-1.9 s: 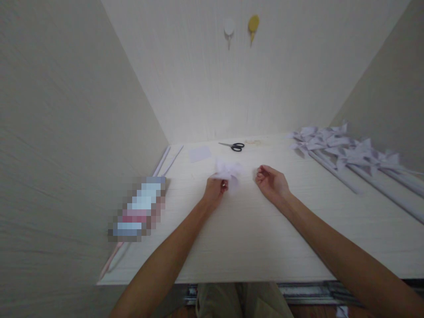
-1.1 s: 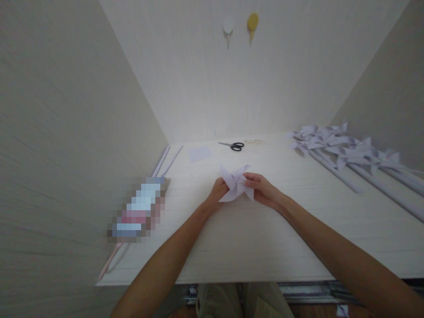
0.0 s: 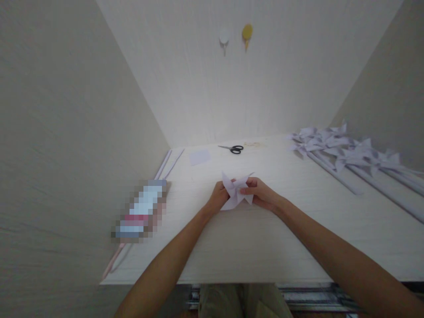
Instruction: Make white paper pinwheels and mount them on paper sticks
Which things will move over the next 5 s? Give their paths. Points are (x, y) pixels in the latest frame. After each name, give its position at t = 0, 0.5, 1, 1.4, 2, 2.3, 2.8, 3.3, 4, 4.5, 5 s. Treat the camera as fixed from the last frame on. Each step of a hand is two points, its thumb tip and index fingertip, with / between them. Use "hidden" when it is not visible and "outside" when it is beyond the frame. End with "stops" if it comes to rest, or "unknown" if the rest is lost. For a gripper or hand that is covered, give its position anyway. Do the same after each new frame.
white paper pinwheel head: (237, 191) (240, 185) (242, 180) (244, 179) (258, 175) (259, 176) (254, 178) (253, 179) (252, 180) (252, 182) (248, 183)
rolled white paper stick: (174, 165) (174, 165) (183, 150) (186, 148) (234, 187) (242, 213) (236, 217) (230, 219) (217, 213) (217, 213) (217, 217)
left hand: (238, 182)/(238, 188) (221, 166)/(221, 175) (180, 158)/(181, 158) (182, 156)/(182, 157) (235, 180)/(233, 167) (243, 201)/(243, 181) (238, 185)/(239, 190) (240, 188)/(243, 184) (240, 185)/(237, 187) (236, 184)/(236, 191) (237, 185)/(240, 195)
right hand: (239, 193)/(233, 185) (243, 188)/(239, 182) (242, 184)/(239, 178) (244, 182)/(241, 176) (259, 172)/(258, 168) (259, 171)/(255, 170) (255, 174)/(252, 172) (255, 175)/(253, 173) (253, 177)/(252, 174) (252, 179)/(250, 176) (249, 181)/(247, 179)

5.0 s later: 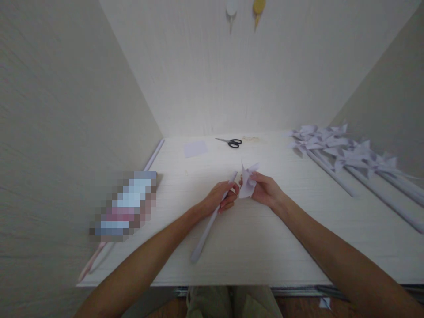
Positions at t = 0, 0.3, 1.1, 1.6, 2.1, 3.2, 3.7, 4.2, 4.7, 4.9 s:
white paper pinwheel head: (248, 180) (246, 180) (240, 179) (239, 181) (239, 179) (244, 174) stops
right hand: (249, 178)/(247, 175) (247, 178)/(245, 175) (245, 180)/(240, 173) (243, 184)/(237, 179) (240, 182)/(237, 180) (246, 169)/(241, 176) (246, 171)/(243, 174) (244, 175)/(240, 177) stops

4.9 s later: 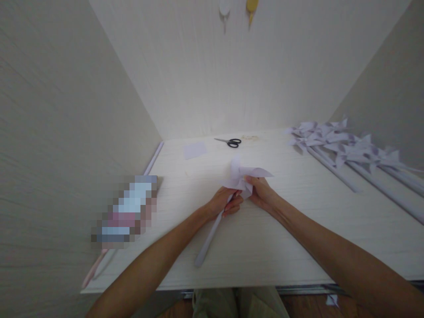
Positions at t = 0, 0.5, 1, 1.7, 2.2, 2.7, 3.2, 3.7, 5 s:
white paper pinwheel head: (243, 178) (244, 178) (248, 172) (249, 166) (246, 165) (233, 158) (204, 153) (199, 154) (340, 155)
rolled white paper stick: (217, 222) (219, 222) (224, 214) (229, 209) (229, 210) (231, 207) (226, 188) (226, 182) (366, 186)
left hand: (241, 186)/(237, 196) (242, 187)/(239, 196) (240, 184)/(247, 193) (243, 186)/(244, 198) (241, 185)/(243, 196) (234, 178)/(238, 187) (221, 169)/(223, 173) (225, 173)/(229, 177) (223, 179)/(222, 176)
right hand: (242, 178)/(241, 176) (241, 179)/(240, 175) (247, 170)/(248, 180) (270, 154)/(268, 156) (262, 160)/(264, 160) (262, 158)/(262, 165) (228, 198)/(239, 202) (232, 189)/(232, 185) (366, 189)/(366, 189)

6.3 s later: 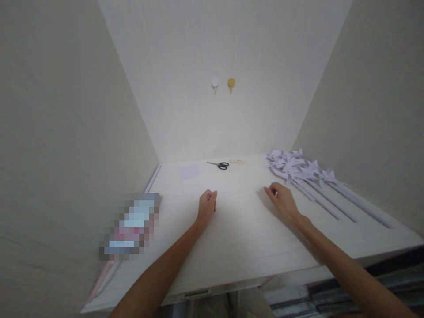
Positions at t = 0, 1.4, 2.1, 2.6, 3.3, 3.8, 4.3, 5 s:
white paper square: (189, 172) (192, 172) (196, 162) (224, 183) (227, 190) (230, 193) (235, 197) (232, 191)
left hand: (217, 191)/(215, 201) (198, 177)/(195, 174) (192, 163)/(191, 166) (217, 185)/(218, 186) (221, 189)/(222, 190) (225, 193)/(225, 193) (234, 203)/(236, 203) (225, 189)/(230, 191)
right hand: (266, 189)/(270, 196) (221, 189)/(224, 195) (221, 189)/(225, 194) (233, 182)/(234, 186) (244, 188)/(243, 185) (240, 203)/(237, 204) (239, 197)/(242, 199) (237, 190)/(240, 193)

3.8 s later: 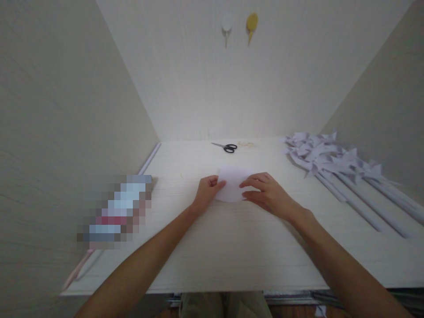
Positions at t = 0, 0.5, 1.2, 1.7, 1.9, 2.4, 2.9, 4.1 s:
white paper square: (233, 185) (240, 189) (236, 182) (229, 185) (234, 189) (246, 200) (248, 200) (249, 192)
left hand: (227, 183)/(228, 181) (237, 195)/(241, 195) (227, 177)/(234, 180) (233, 183)/(232, 187) (236, 187)/(235, 192) (248, 201)/(248, 201) (249, 204)/(247, 205) (243, 198)/(238, 202)
right hand: (244, 197)/(241, 197) (244, 189)/(248, 192) (242, 180)/(247, 184) (239, 183)/(244, 194) (252, 174)/(250, 186) (244, 179)/(242, 180) (245, 180)/(243, 182) (257, 171)/(257, 176)

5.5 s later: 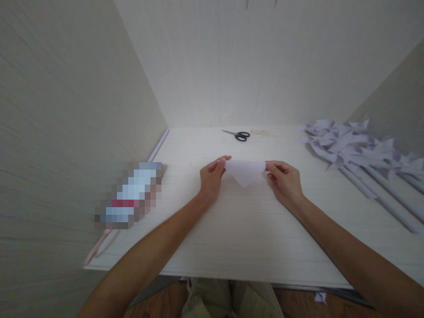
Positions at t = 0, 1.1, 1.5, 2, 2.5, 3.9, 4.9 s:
white paper square: (245, 171) (245, 171) (243, 173) (245, 174) (251, 186) (255, 186) (256, 188)
left hand: (224, 159)/(228, 158) (223, 158)/(228, 160) (222, 157)/(226, 165) (224, 157)/(225, 166) (235, 162)/(233, 171) (251, 178)/(242, 190) (252, 180)/(243, 192)
right hand: (265, 164)/(266, 163) (265, 164)/(268, 166) (267, 164)/(273, 168) (269, 165)/(273, 168) (276, 171)/(275, 174) (256, 170)/(259, 171) (262, 166)/(258, 167)

